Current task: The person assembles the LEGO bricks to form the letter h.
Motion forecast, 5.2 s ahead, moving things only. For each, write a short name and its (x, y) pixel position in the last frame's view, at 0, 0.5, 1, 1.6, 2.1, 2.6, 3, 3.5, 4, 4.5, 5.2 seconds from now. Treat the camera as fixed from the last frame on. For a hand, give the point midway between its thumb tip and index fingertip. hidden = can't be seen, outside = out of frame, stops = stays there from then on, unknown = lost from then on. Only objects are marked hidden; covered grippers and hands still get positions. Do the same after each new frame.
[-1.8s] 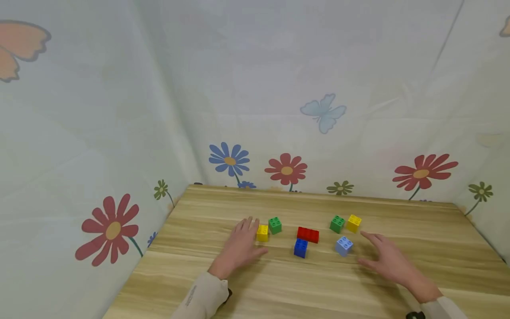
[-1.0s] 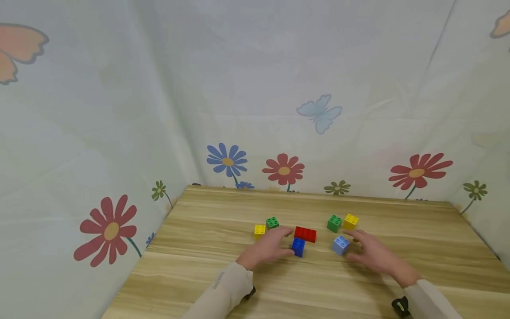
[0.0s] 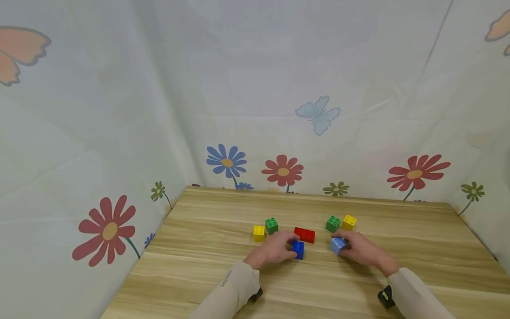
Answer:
dark blue square brick: (298, 249) (298, 252) (298, 253) (300, 256) (300, 258) stops
light blue square brick: (338, 245) (333, 246) (319, 242) (305, 242) (302, 244) stops
right hand: (327, 242) (323, 242) (310, 239) (297, 240) (293, 242) stops

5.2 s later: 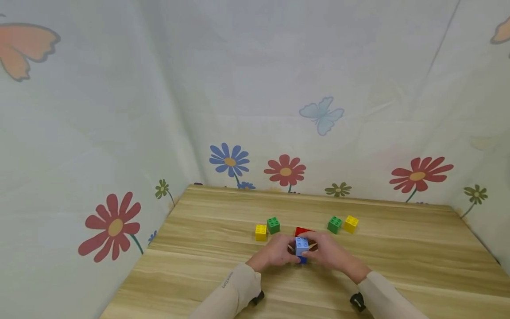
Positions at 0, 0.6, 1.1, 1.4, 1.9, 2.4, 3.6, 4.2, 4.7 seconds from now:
dark blue square brick: (303, 260) (287, 261) (259, 257) (244, 251) (227, 240) stops
light blue square brick: (302, 246) (285, 248) (257, 244) (241, 238) (224, 228) stops
left hand: (294, 252) (279, 253) (253, 250) (239, 243) (222, 232) (228, 217) (262, 227) (260, 231) (263, 235)
right hand: (293, 244) (300, 243) (320, 238) (333, 234) (344, 228) (345, 224) (343, 219) stops

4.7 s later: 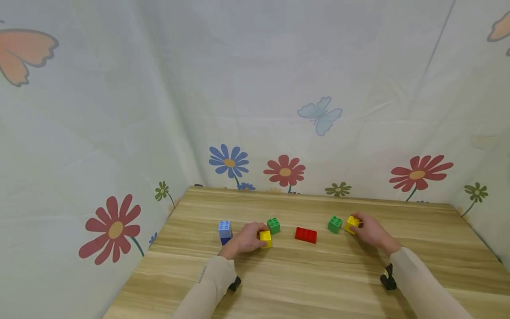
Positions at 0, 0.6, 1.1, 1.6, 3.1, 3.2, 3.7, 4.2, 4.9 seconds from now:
yellow square brick: (265, 238) (271, 243) (274, 245) (275, 245) (276, 247) (277, 247) (280, 248) (283, 249) (284, 249)
yellow square brick: (352, 224) (349, 223) (336, 225) (315, 231) (283, 237) stops
left hand: (263, 235) (269, 241) (272, 243) (271, 244) (271, 245) (272, 245) (276, 243) stops
right hand: (343, 220) (339, 219) (326, 222) (306, 228) (274, 235) stops

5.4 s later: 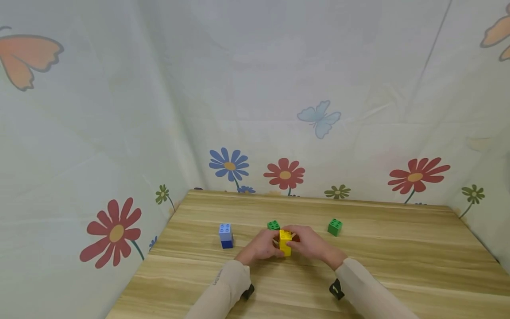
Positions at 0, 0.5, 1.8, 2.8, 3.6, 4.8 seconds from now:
left hand: (280, 245) (280, 246) (280, 247) (282, 246) (276, 242) (237, 222)
right hand: (278, 235) (278, 235) (278, 236) (279, 236) (286, 233) (308, 238)

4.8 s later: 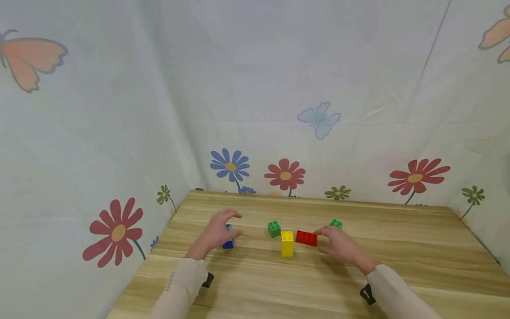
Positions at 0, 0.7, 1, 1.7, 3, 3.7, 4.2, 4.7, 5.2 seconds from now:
dark blue square brick: (228, 245) (228, 245) (228, 245) (229, 246) (247, 258) (254, 264) (257, 265) (263, 267) (267, 268)
light blue square brick: (229, 228) (229, 228) (226, 232) (227, 234) (244, 245) (254, 250) (256, 251) (262, 253) (265, 254)
long red brick: (307, 237) (307, 238) (307, 237) (307, 238) (317, 239) (317, 246) (314, 248) (310, 250) (308, 251)
left hand: (238, 222) (227, 224) (226, 227) (227, 232) (244, 246) (252, 252) (255, 252) (260, 254) (263, 256)
right hand: (308, 239) (303, 238) (300, 236) (299, 235) (310, 235) (310, 244) (306, 246) (303, 248) (300, 248)

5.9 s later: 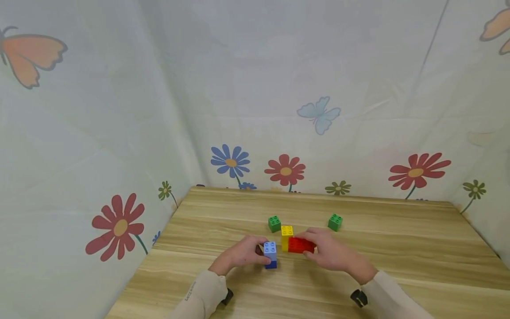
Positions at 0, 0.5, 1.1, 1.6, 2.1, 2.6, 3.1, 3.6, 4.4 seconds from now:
light blue square brick: (270, 251) (275, 252) (276, 256) (279, 260) stops
long red brick: (301, 245) (293, 249) (288, 248) stops
left hand: (266, 254) (270, 254) (274, 253) (275, 252) (274, 252) (275, 251) (275, 250) (275, 251) (274, 246)
right hand: (293, 244) (284, 246) (278, 247) stops

